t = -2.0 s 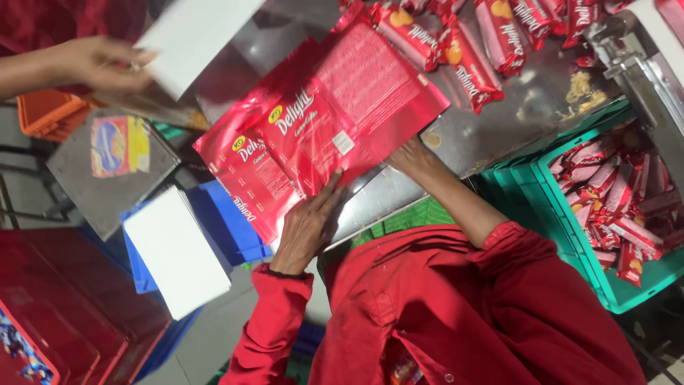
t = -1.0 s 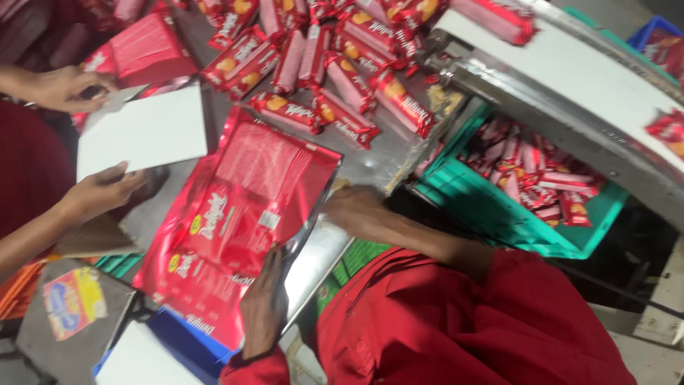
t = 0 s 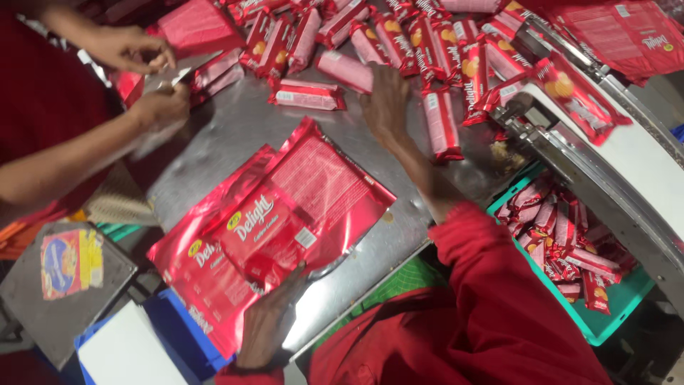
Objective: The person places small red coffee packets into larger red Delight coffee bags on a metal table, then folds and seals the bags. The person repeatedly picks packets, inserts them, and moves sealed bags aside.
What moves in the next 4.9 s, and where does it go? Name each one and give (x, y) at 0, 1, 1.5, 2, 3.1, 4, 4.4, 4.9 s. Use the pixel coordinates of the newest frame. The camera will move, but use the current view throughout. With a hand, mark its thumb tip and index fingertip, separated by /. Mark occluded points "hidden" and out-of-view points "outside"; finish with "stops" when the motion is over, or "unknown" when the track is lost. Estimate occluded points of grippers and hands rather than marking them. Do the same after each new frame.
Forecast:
large red Delight bag: (299, 209) (297, 212) (298, 209) (298, 200) (308, 192) (311, 193) (310, 191) (310, 184)
small red Delight packet: (347, 71) (399, 122) (434, 157) hidden hidden hidden hidden hidden
small red Delight packet: hidden outside outside outside (553, 75) (487, 150) (456, 186) hidden
left hand: (288, 305)/(307, 274) (279, 298)/(281, 257) (287, 293)/(275, 251) (300, 283)/(293, 246) (295, 277)/(289, 246) (290, 285)/(297, 251) (312, 277)/(298, 239) (324, 271)/(326, 237)
right hand: (363, 95)/(370, 65) (378, 186)/(380, 177) (435, 180)/(418, 153) (324, 234)/(309, 224) (541, 101)/(571, 57) (503, 116)/(514, 92) (427, 209)/(419, 172) (349, 223)/(330, 213)

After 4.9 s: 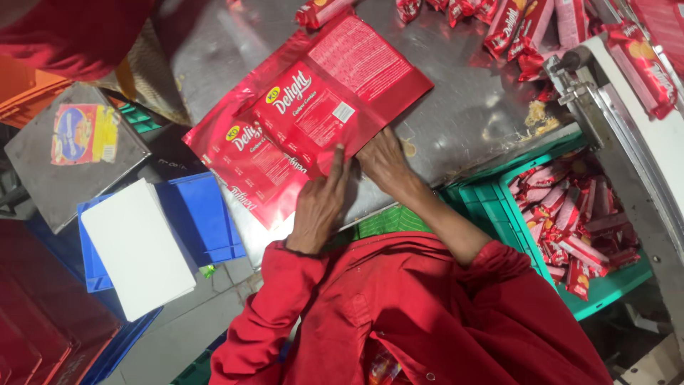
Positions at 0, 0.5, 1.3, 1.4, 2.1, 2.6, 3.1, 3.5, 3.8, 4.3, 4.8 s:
large red Delight bag: (340, 94) (336, 93) (242, 45) (238, 26) (246, 47) stops
large red Delight bag: (248, 160) (248, 160) (248, 160) (248, 160) (360, 125) (378, 118) (391, 112) (386, 113) (387, 113) (372, 119) (375, 130)
left hand: (331, 189)/(341, 156) (329, 170)/(332, 163) (337, 187)/(321, 155) (333, 186)/(321, 161) (343, 168)/(341, 154) (322, 206)/(334, 161) (349, 204)/(370, 156) (371, 197)/(377, 150) (383, 207)/(398, 158) (310, 193)/(317, 178) (292, 203)/(302, 171)
right hand: (363, 153)/(348, 137) (360, 159)/(347, 126) (262, 67)/(239, 55) (279, 45)/(259, 25) (359, 157)/(346, 144) (530, 139)/(531, 119) (393, 186)/(384, 175) (398, 198)/(387, 182) (400, 189)/(394, 177) (362, 188)/(361, 181) (675, 193)/outside

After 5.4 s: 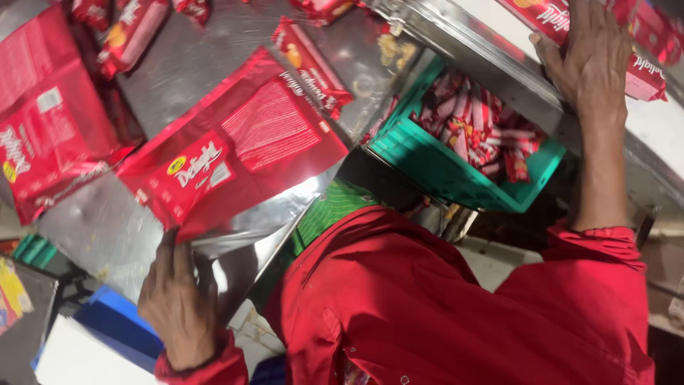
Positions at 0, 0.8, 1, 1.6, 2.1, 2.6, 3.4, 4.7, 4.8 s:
large red Delight bag: (235, 155) (259, 167) (254, 150) (208, 129) (214, 167) (208, 155) (196, 149) (209, 127) (208, 133)
small red Delight packet: (540, 14) (338, 219) hidden hidden hidden hidden hidden hidden hidden
small red Delight packet: hidden hidden hidden hidden (618, 64) (544, 53) hidden hidden hidden
left hand: (195, 261)/(188, 235) (308, 241)/(300, 207) (298, 231)/(291, 195) (245, 232)/(208, 183) (238, 272)/(229, 240) (219, 272)/(200, 230) (203, 255)/(187, 216) (255, 217)/(249, 182) (243, 229)/(240, 208)
right hand: (540, 42)/(576, 0) (296, 134)/(290, 153) (254, 128)/(251, 136) (243, 171)/(232, 149) (405, 133)/(395, 112) (546, 79)/(566, 39) (264, 156)/(247, 144) (260, 166)/(247, 151) (262, 163)/(251, 150)

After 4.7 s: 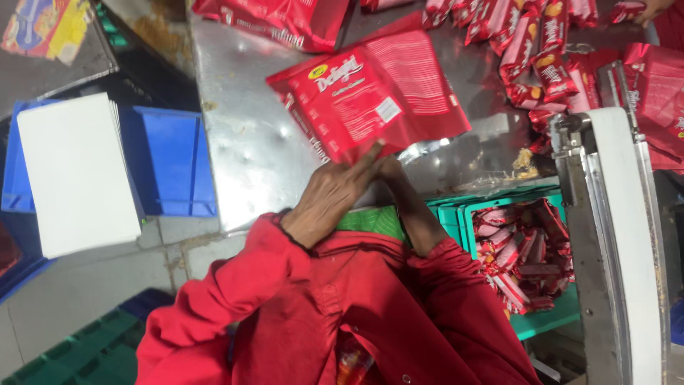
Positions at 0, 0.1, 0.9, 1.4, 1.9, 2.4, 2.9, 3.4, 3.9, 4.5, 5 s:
large red Delight bag: (369, 98) (359, 100) (341, 123) (346, 117) (358, 108) (361, 107) (365, 98) (369, 97) (344, 101) (332, 104) (332, 106)
bunch of small red packets: hidden hidden (490, 17) (455, 116) (476, 140) (338, 181) (408, 169) hidden hidden hidden hidden
small red Delight packet: hidden hidden hidden hidden (523, 48) (523, 48) (523, 48) (523, 48) (523, 48) (523, 48) (449, 50)
small red Delight packet: hidden hidden hidden hidden (557, 79) (557, 79) (557, 79) (557, 79) (557, 79) (557, 79) (482, 58)
left hand: (352, 184)/(377, 158) (326, 182)/(340, 167) (291, 203)/(293, 196) (295, 198)/(300, 190) (291, 159)/(308, 124) (293, 167)/(316, 135) (331, 172)/(346, 126) (337, 184)/(369, 148) (308, 188)/(316, 174) (291, 193)/(306, 169) (288, 194)/(307, 171)
right hand: (351, 152)/(353, 133) (354, 151)/(357, 136) (463, 23)/(496, 5) (420, 120)/(441, 88) (448, 158)/(477, 125) (336, 214)/(321, 183) (389, 177)/(393, 146) (353, 154)/(354, 134) (400, 153)/(403, 150) (489, 95)/(492, 96) (435, 79)/(466, 47)

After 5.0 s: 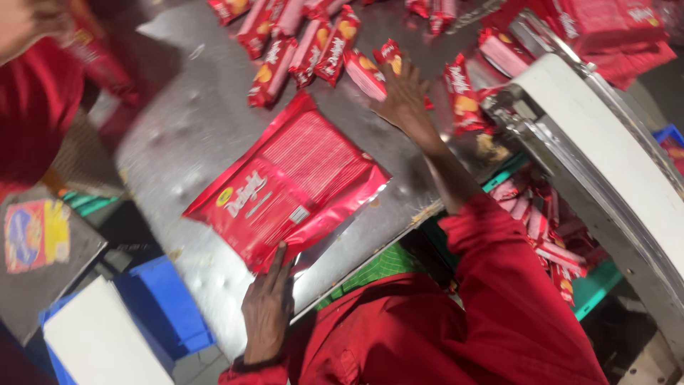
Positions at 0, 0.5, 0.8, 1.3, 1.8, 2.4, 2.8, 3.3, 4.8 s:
large red Delight bag: (286, 184) (279, 183) (287, 183) (288, 179) (273, 169) (277, 168) (273, 175) (282, 168) (203, 170)
small red Delight packet: (367, 77) (366, 178) (323, 261) hidden hidden hidden hidden hidden hidden
small red Delight packet: (400, 68) (401, 92) (401, 92) (401, 92) (397, 91) (313, 255) (285, 241) hidden hidden
left hand: (286, 282)/(291, 254) (291, 283)/(287, 244) (278, 290)/(276, 241) (294, 286)/(296, 253) (275, 258)/(279, 237) (297, 266)/(284, 231) (297, 262)/(276, 238) (308, 261)/(312, 240) (277, 238)/(276, 233)
right hand: (372, 103)/(384, 61) (375, 185)/(370, 155) (346, 239)/(323, 227) (337, 226)/(355, 194) (414, 101)/(399, 76) (316, 258)/(300, 230) (291, 230)/(279, 215) (335, 205)/(326, 185) (468, 172)/(483, 158)

